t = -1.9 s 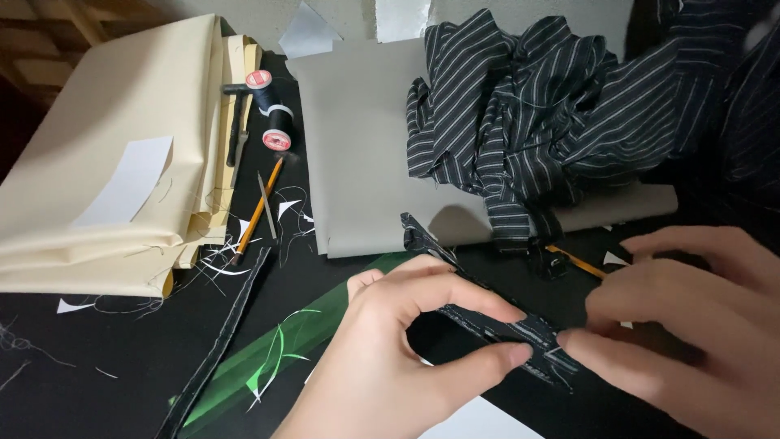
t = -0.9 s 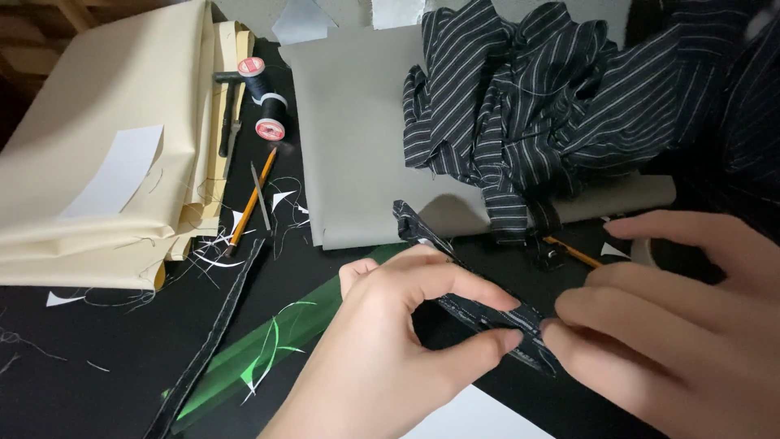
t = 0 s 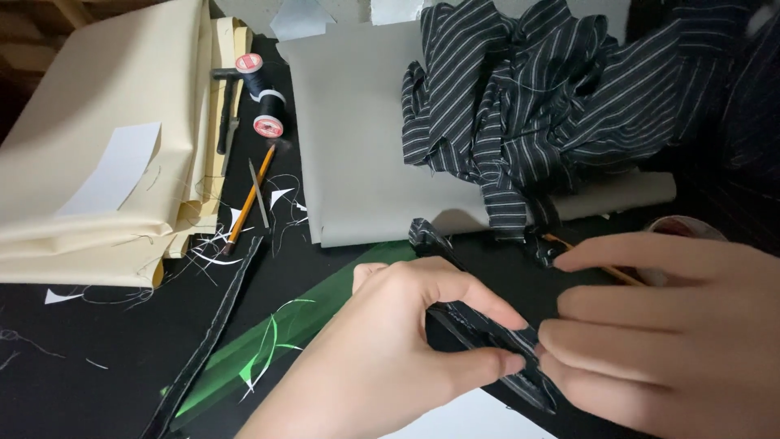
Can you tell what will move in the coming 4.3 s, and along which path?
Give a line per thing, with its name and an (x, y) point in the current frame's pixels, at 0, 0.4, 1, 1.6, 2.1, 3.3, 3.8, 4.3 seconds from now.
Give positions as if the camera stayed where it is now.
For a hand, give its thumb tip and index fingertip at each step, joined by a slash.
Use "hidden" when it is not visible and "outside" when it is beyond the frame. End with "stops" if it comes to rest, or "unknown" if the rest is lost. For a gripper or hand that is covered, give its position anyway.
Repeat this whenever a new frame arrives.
narrow black pinstriped fabric piece: (491, 332) (498, 336) (505, 335) (509, 291) (492, 257) (389, 176) (401, 195) (482, 284)
sewing needle with dark thread: hidden (545, 365) (552, 380) (535, 370) (551, 310) hidden hidden hidden
left hand: (514, 360)/(524, 335) (526, 366)/(531, 334) (534, 379)/(540, 342) (538, 362)/(540, 336) (524, 320)/(515, 282) (407, 213)/(390, 186) (416, 228)/(400, 199) (508, 327)/(497, 278)
right hand: (567, 369)/(572, 356) (593, 395)/(542, 356) (596, 422)/(545, 372) (587, 391)/(540, 384) (583, 311)/(558, 283) unknown

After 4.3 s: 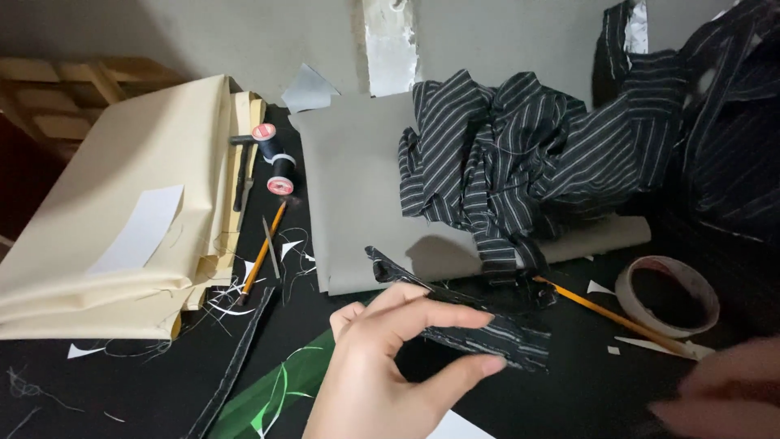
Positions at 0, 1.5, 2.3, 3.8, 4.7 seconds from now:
narrow black pinstriped fabric piece: (475, 327) (499, 351) (502, 359) (513, 388) (515, 409)
left hand: (500, 365)/(488, 321) (532, 398)/(528, 354) (534, 401)/(533, 362) outside/(549, 396) outside/(559, 419)

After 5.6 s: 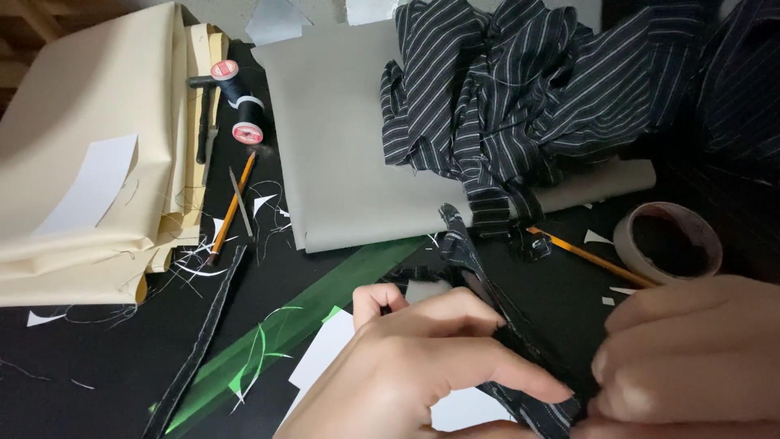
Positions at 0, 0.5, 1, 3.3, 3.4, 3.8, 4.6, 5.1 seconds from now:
narrow black pinstriped fabric piece: (518, 354) (519, 340) (487, 293) (445, 255) (448, 258) (446, 262) (454, 267) (459, 268)
left hand: (541, 429)/(559, 394) (535, 421)/(553, 376) (518, 353)/(521, 314) (463, 294)/(456, 248) (464, 294)/(458, 253) (467, 306)/(469, 287) (470, 297)/(478, 284) (473, 303)/(486, 291)

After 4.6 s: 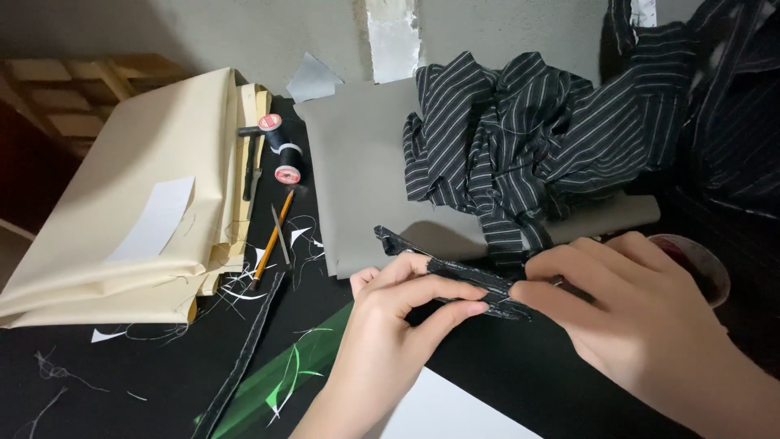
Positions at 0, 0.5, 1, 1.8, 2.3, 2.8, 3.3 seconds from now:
sewing needle with dark thread: (503, 300) hidden hidden hidden hidden (507, 312) (507, 318)
left hand: (478, 307)/(485, 296) (481, 312)/(492, 302) (477, 311)/(487, 306) (485, 324)/(495, 314) (478, 315)/(486, 305) (486, 326)/(484, 294) (485, 323)/(487, 300)
right hand: (547, 287)/(523, 293) (535, 311)/(523, 307) (536, 311)/(525, 305) (540, 352)/(520, 323) (532, 319)/(520, 311) (532, 305)/(516, 301) (533, 308)/(520, 304)

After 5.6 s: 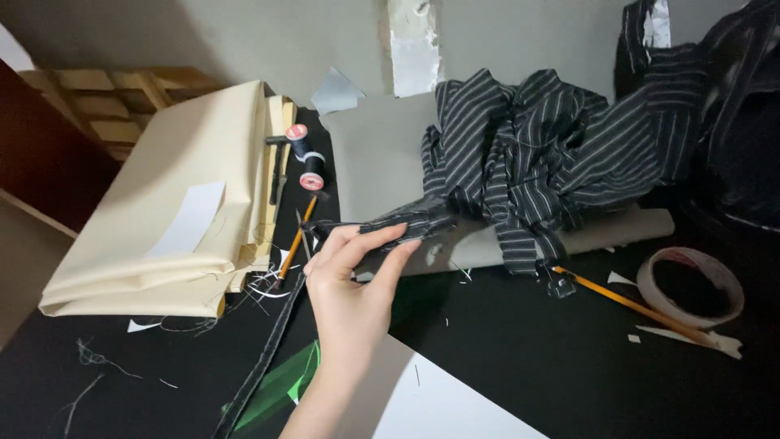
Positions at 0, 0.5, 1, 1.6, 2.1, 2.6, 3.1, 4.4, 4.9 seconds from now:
narrow black pinstriped fabric piece: (396, 228) (332, 215) (465, 274) (481, 302) (490, 302) (494, 310) (498, 313) (481, 285) (486, 292)
left hand: (414, 245)/(405, 228) (353, 228)/(343, 211) (476, 300)/(469, 274) (508, 331)/(502, 305) (512, 328)/(506, 302) (518, 341)/(512, 312) (510, 330)/(505, 304) (490, 305)/(487, 279) (494, 307)/(498, 295)

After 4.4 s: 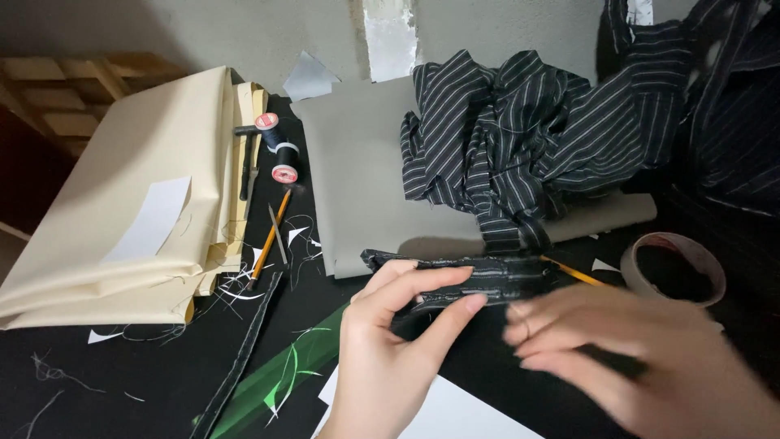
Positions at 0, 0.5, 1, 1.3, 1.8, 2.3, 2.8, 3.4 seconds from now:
narrow black pinstriped fabric piece: (466, 278) (471, 285) (475, 296) (473, 295) (474, 296) (478, 294) (474, 293) (485, 290)
sewing needle with dark thread: hidden (564, 301) (528, 318) (527, 319) (525, 324) (527, 324) (529, 327) (530, 339)
left hand: (476, 300)/(471, 272) (480, 301)/(483, 289) (499, 324)/(496, 304) (502, 329)/(500, 307) (501, 328)/(502, 307) (500, 339)/(501, 308) (501, 330)/(503, 307) (496, 330)/(518, 318)
right hand: (537, 357)/(525, 358) (611, 297)/(560, 279) (571, 319)/(547, 305) (544, 360)/(546, 312) (544, 372)/(543, 309) (563, 316)/(536, 318) (558, 312)/(540, 324) (608, 334)/(550, 332)

